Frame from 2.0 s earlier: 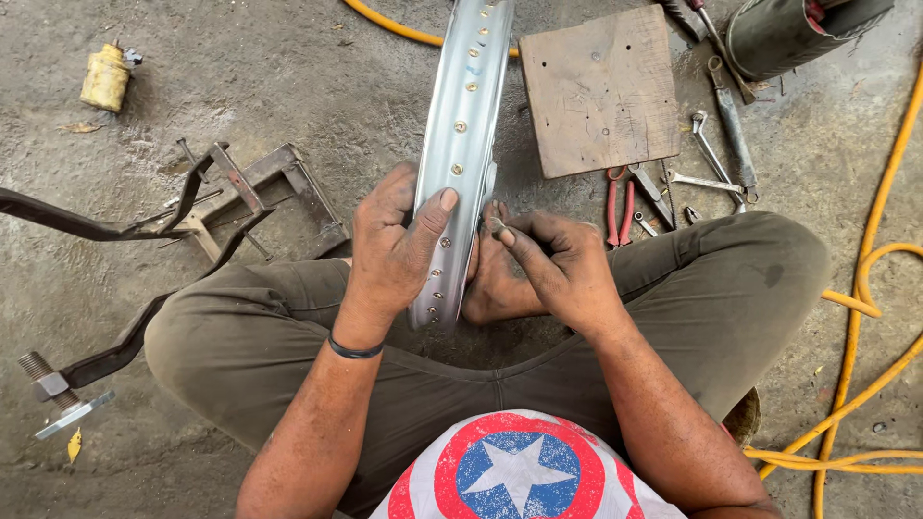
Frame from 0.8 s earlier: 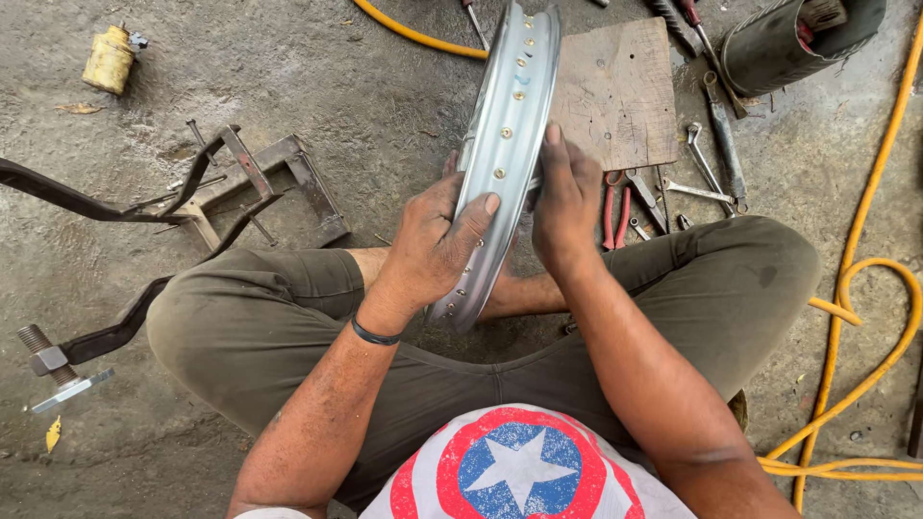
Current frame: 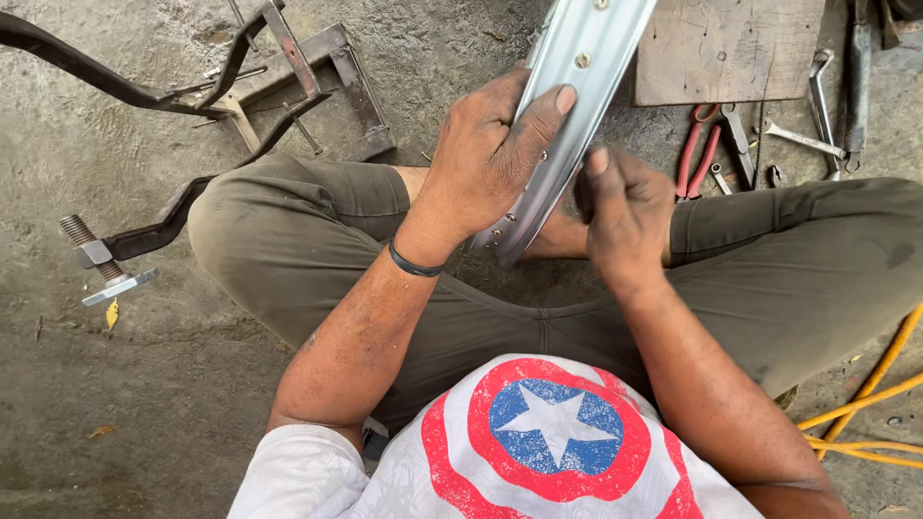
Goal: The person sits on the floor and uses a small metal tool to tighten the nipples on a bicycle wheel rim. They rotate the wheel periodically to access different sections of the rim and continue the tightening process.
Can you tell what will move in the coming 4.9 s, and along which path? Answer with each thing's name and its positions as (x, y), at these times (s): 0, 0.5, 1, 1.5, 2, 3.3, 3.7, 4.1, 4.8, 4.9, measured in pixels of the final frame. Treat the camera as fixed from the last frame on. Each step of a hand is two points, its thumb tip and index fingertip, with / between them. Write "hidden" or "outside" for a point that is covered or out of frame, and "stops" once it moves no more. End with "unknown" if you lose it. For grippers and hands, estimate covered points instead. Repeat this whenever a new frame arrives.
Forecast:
silver spoked wheel rim: (574, 84) (593, 96) (579, 87) (577, 91) (608, 102) (595, 46) (592, 41) (592, 50) (615, 56) (616, 62)
small metal spoke wrench: hidden hidden hidden (605, 122) hidden hidden hidden hidden hidden (685, 128)
left hand: (560, 99)/(561, 104) (581, 124)/(579, 112) (564, 111)/(571, 112) (568, 118)/(571, 109) (594, 133)/(593, 126) (595, 41)/(565, 96) (595, 36)/(586, 70) (602, 50)/(586, 83) (602, 94)/(593, 89) (631, 105)/(636, 84)
right hand: (601, 156)/(593, 200) (651, 54)/(616, 94) (573, 190)/(552, 223) (638, 68)/(613, 119) (669, 16)/(626, 64) (572, 166)/(570, 165) (546, 162)/(543, 162) (572, 166)/(567, 166) (633, 127)/(631, 155) (697, 68)/(679, 99)

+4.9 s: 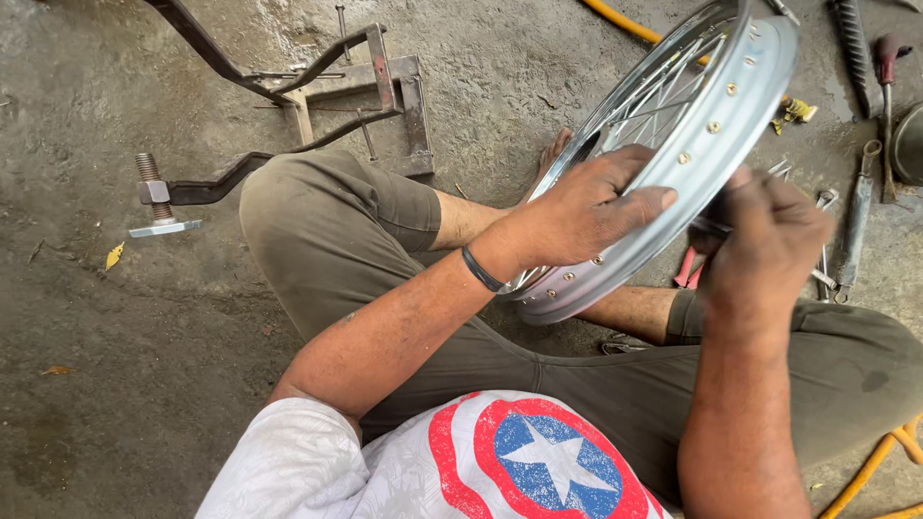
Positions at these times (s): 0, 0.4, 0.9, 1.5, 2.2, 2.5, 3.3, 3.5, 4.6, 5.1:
silver spoked wheel rim: (663, 156) (658, 149) (662, 161) (659, 171) (656, 174) (623, 156) (616, 158) (613, 156) (610, 161) (650, 155)
small metal spoke wrench: (710, 226) (684, 226) (690, 214) (696, 199) (700, 186) (654, 198) (609, 225) (598, 220) (605, 235) (637, 228)
left hand: (671, 194)/(675, 179) (655, 180)/(656, 179) (659, 174)/(662, 175) (656, 198)/(657, 189) (638, 213)/(632, 181) (611, 182)/(593, 170) (598, 192)/(582, 193) (596, 183)/(587, 177) (586, 202)/(584, 189) (649, 161)/(603, 166)
right hand: (730, 179)/(709, 200) (723, 212)/(687, 249) (669, 255)/(633, 288) (723, 153)/(695, 167) (676, 176)/(678, 164) (674, 208)/(668, 192) (618, 235)/(630, 244) (608, 233)/(618, 243) (618, 255)/(619, 248) (601, 210)/(628, 185)

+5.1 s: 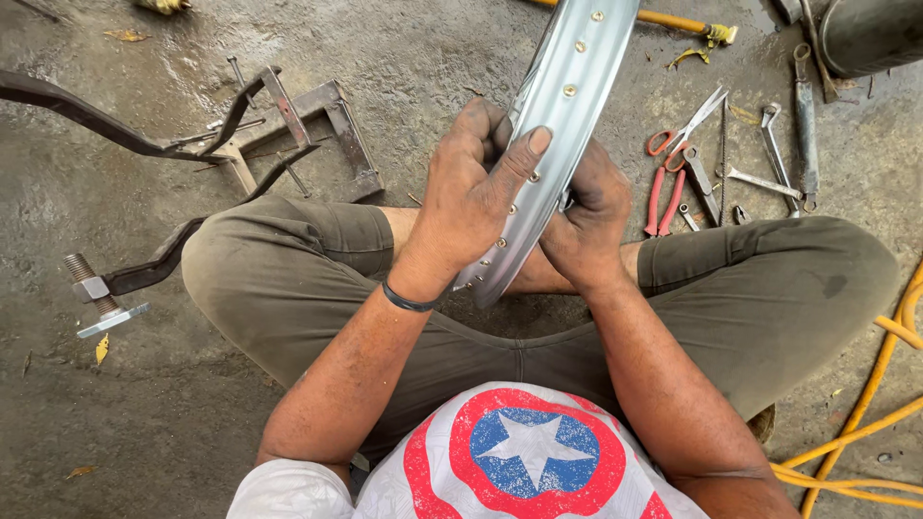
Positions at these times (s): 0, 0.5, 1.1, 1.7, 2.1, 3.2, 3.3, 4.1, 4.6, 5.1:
small metal spoke wrench: (564, 199) (575, 233) (566, 219) (583, 191) (578, 167) (579, 177) hidden hidden hidden hidden
left hand: (548, 134)/(514, 147) (542, 150)/(519, 142) (528, 145)/(516, 131) (536, 160)/(537, 160) (542, 157)/(539, 156) (548, 165)/(544, 165) (548, 167)/(541, 167) (544, 164)/(543, 162) (539, 161)/(534, 148) (546, 172)/(538, 154)
right hand: (527, 189)/(543, 160) (538, 177)/(535, 162) (532, 172)/(528, 160) (586, 202)/(589, 193) (572, 180)/(566, 164) (572, 187)/(579, 186) (542, 220)/(531, 202) (581, 196)/(581, 185) (561, 184)/(553, 187) (557, 213)/(557, 209)

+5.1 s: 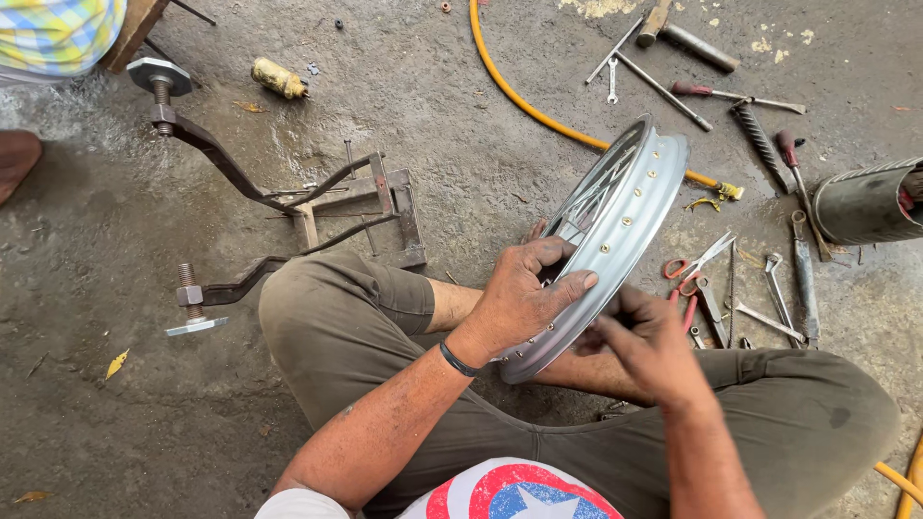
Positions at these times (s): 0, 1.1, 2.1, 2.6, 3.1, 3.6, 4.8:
small metal spoke wrench: hidden (653, 271) (616, 296) (616, 301) (619, 284) (622, 267) (613, 263)
left hand: (594, 277)/(586, 263) (590, 282)/(571, 300) (591, 271)/(580, 235) (591, 272)/(582, 239) (592, 278)/(576, 271) (584, 276)/(584, 258) (581, 265)/(582, 254)
right hand: (593, 316)/(592, 312) (653, 298)/(656, 294) (573, 278)/(585, 269) (572, 285)/(577, 277) (612, 301)/(621, 293) (638, 243)/(631, 244) (641, 225)/(617, 258)

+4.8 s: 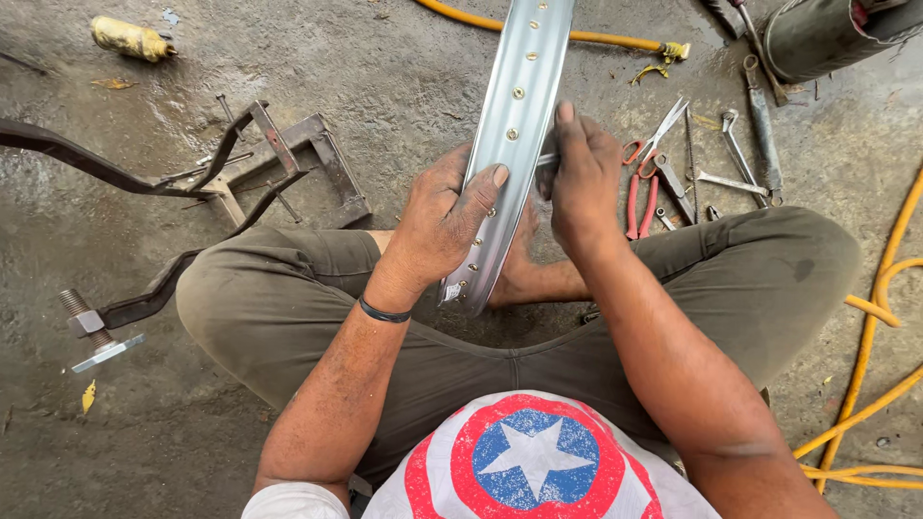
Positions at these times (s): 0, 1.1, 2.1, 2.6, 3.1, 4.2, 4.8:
left hand: (502, 172)/(507, 158) (495, 170)/(502, 168) (503, 173)/(506, 157) (517, 153)/(509, 153) (498, 150)/(496, 153) (502, 161)/(502, 161) (503, 156)/(495, 144)
right hand: (567, 108)/(550, 153) (520, 221)/(511, 259) (549, 101)/(530, 127) (567, 115)/(549, 128) (520, 201)/(525, 241) (538, 125)/(534, 103) (540, 158)/(542, 166)

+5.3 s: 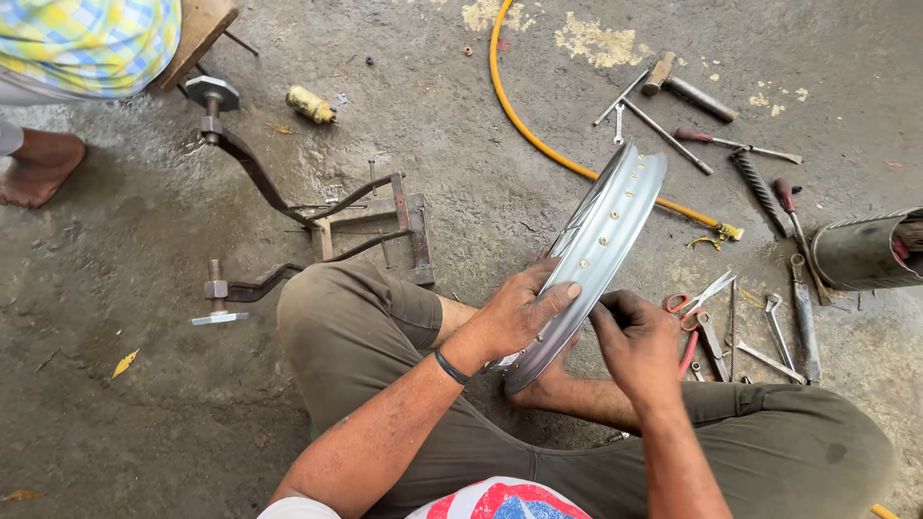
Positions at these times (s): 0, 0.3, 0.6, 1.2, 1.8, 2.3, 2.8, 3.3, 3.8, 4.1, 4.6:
silver spoked wheel rim: (591, 262) (591, 266) (577, 253) (565, 253) (566, 261) (561, 251) (571, 267) (585, 267) (589, 276) stops
small metal spoke wrench: hidden (626, 297) (617, 303) hidden hidden (644, 268) (683, 286) (660, 305) (667, 300) (672, 296) hidden
left hand: (571, 290)/(579, 281) (577, 301)/(586, 277) (580, 279)/(590, 259) (581, 271)/(592, 257) (598, 282)/(605, 265) (581, 265)/(583, 246) (597, 310)/(583, 283) (615, 281)/(596, 286) (624, 290)/(611, 273) (619, 283)/(610, 268) (612, 279)/(606, 259)
right hand: (598, 307)/(602, 307) (626, 273)/(620, 273) (630, 287)/(614, 322) (613, 303)/(588, 325) (630, 258)/(632, 255) (626, 275)/(630, 265) (656, 282)/(661, 278) (675, 311)/(670, 305) (648, 298)/(648, 287) (657, 294)/(657, 280) (645, 304)/(642, 306)

